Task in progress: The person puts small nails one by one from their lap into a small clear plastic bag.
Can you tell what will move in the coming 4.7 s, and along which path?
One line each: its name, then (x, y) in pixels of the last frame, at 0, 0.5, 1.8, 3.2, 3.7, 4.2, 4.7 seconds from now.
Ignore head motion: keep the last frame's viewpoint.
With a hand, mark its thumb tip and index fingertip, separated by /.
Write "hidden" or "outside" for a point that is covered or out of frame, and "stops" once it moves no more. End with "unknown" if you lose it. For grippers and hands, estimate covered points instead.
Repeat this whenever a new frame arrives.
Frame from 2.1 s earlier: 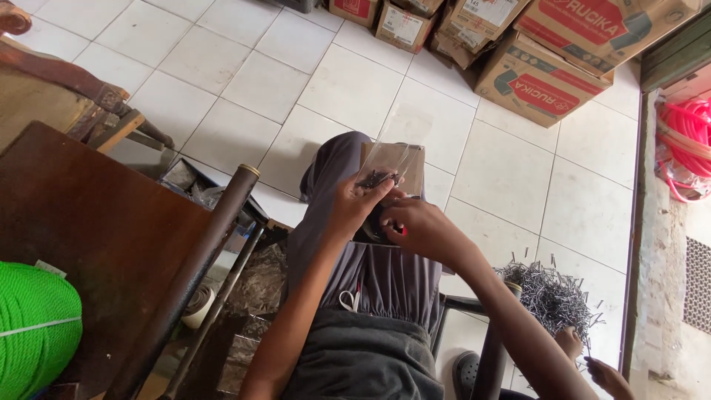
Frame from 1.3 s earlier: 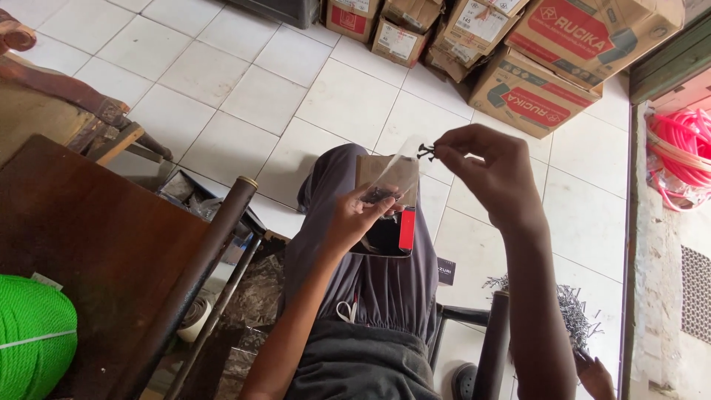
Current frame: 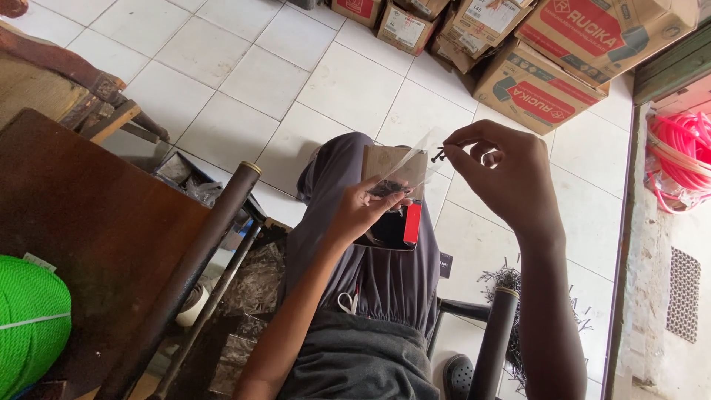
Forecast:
small clear plastic bag of nails: (404, 171) (406, 172) (404, 172) (390, 169) stops
right hand: (451, 153)/(448, 141) (451, 153)/(446, 140) (440, 157)/(455, 127) (383, 237)/(372, 233) (391, 236)/(376, 214) (388, 239)/(374, 222) (388, 231)/(375, 224)

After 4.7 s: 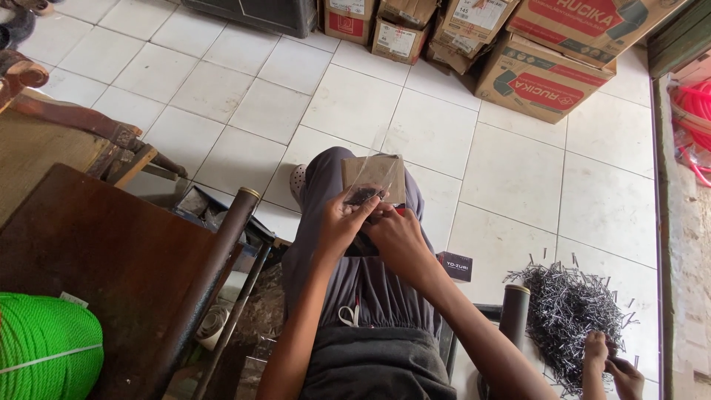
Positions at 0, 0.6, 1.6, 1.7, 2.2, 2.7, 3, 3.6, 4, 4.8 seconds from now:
small clear plastic bag of nails: (372, 178) (370, 178) (362, 176) (363, 177) (361, 171) (364, 154) (361, 154) (350, 165) (352, 164) (356, 165)
left hand: (384, 200)/(380, 187) (382, 201)/(378, 186) (369, 194)/(366, 181) (369, 195)/(368, 182) (373, 191)/(369, 181) (365, 175)/(367, 169) (361, 178)/(364, 168) (357, 184)/(355, 173) (363, 185)/(358, 174) (370, 184)/(367, 174)
right hand: (384, 238)/(371, 233) (382, 235)/(374, 238) (385, 236)/(382, 232) (379, 238)/(383, 237) (378, 242)/(368, 226) (390, 219)/(374, 204) (404, 217)/(399, 209) (364, 222)/(363, 220) (360, 215)/(364, 220) (372, 230)/(365, 223)

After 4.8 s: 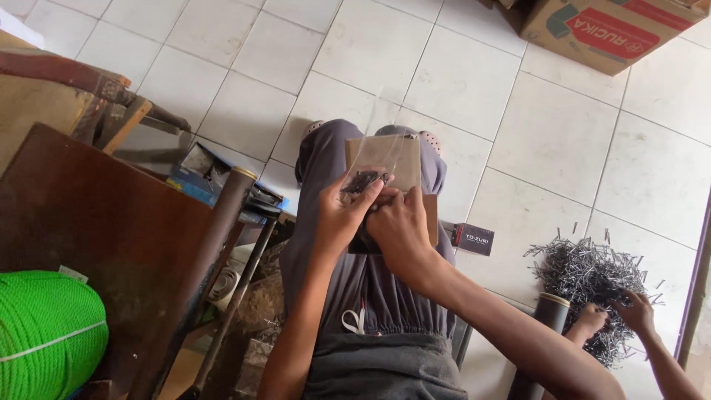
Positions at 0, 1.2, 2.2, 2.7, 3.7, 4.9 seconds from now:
small clear plastic bag of nails: (375, 159) (361, 158) (366, 158) (366, 157) (370, 159) (362, 159)
left hand: (393, 185)/(389, 170) (371, 183)/(367, 165) (376, 185)/(372, 167) (374, 183)/(371, 166) (373, 187)/(369, 164) (368, 186)/(364, 172)
right hand: (389, 228)/(382, 219) (390, 210)/(394, 208) (392, 241)/(389, 232) (387, 239)/(392, 236) (408, 155)/(407, 148) (409, 182)/(400, 176)

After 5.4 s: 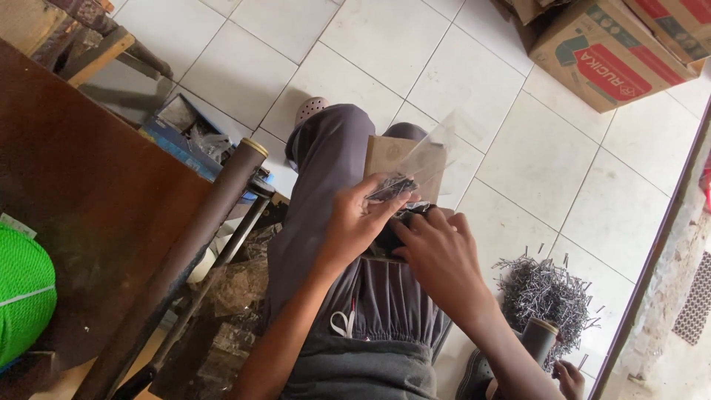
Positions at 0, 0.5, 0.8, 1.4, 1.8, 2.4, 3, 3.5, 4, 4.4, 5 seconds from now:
small clear plastic bag of nails: (412, 167) (407, 163) (411, 165) (413, 164) (415, 164) (400, 160) (407, 165) (390, 160) (398, 161) stops
left hand: (415, 197)/(412, 177) (410, 191)/(405, 174) (413, 195)/(408, 175) (418, 195)/(412, 176) (418, 193)/(411, 178) (410, 189)/(403, 164) (410, 195)/(402, 171) (401, 184)/(394, 169) (407, 186)/(402, 169) (407, 189)/(402, 169) (405, 188)/(398, 163)
right hand: (396, 252)/(395, 227) (385, 237)/(388, 229) (379, 232)/(386, 226) (380, 232)/(384, 232) (398, 232)/(386, 238) (398, 231)/(400, 236) (465, 167)/(450, 160) (397, 238)/(397, 234) (379, 233)/(379, 229) (380, 226)/(378, 228) (409, 232)/(388, 229)

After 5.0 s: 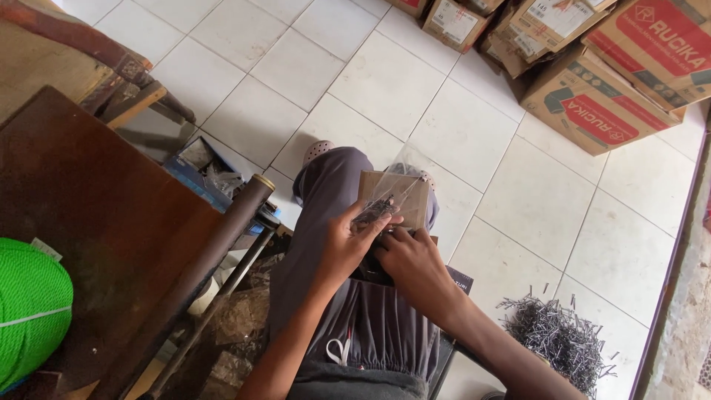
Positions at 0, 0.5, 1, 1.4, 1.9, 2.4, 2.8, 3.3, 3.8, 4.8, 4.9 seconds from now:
small clear plastic bag of nails: (389, 193) (385, 193) (389, 196) (393, 195) (395, 201) (402, 201) (391, 206) (401, 204) (399, 201) (395, 203) (392, 198)
small black nail: hidden hidden (414, 239) (399, 241) hidden hidden hidden hidden hidden hidden hidden
left hand: (393, 217)/(387, 195) (391, 219)/(389, 201) (391, 224)/(386, 207) (395, 222)/(390, 203) (390, 227)/(394, 209) (408, 228)/(403, 204) (398, 231)/(393, 206) (403, 230)/(399, 206) (400, 231)/(398, 206) (400, 230)/(396, 204) (387, 230)/(384, 208)
right hand: (400, 260)/(381, 256) (385, 258)/(387, 267) (431, 243)/(426, 243) (417, 262)/(418, 261) (451, 192)/(444, 192) (422, 268)/(423, 247) (414, 267)/(442, 229) (388, 273)/(385, 264) (388, 270)/(388, 262) (397, 276)/(401, 276) (406, 276)/(408, 275)

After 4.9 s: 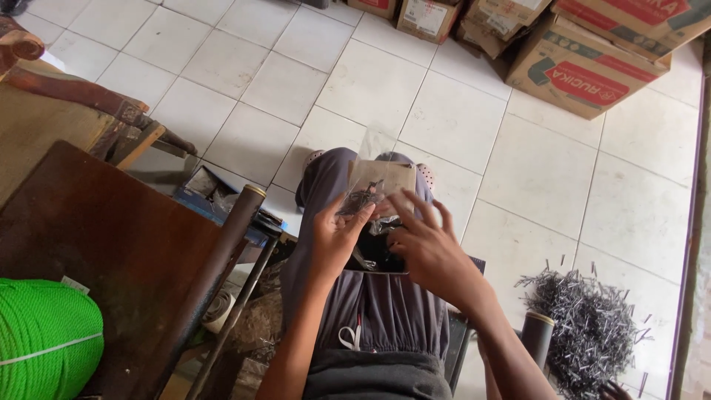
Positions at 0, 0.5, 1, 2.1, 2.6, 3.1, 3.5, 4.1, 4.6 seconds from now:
left hand: (368, 211)/(362, 193) (381, 216)/(385, 197) (379, 213)/(385, 201) (377, 217)/(379, 194) (381, 209)/(371, 185) (383, 211)/(372, 183) (379, 209)/(370, 183) stops
right hand: (390, 250)/(392, 249) (419, 177)/(418, 176) (423, 171)/(415, 187) (433, 188)/(429, 168) (393, 259)/(392, 256) (382, 252)/(386, 259) (392, 248)/(391, 251) (397, 253)/(390, 255) (382, 257)/(370, 250)

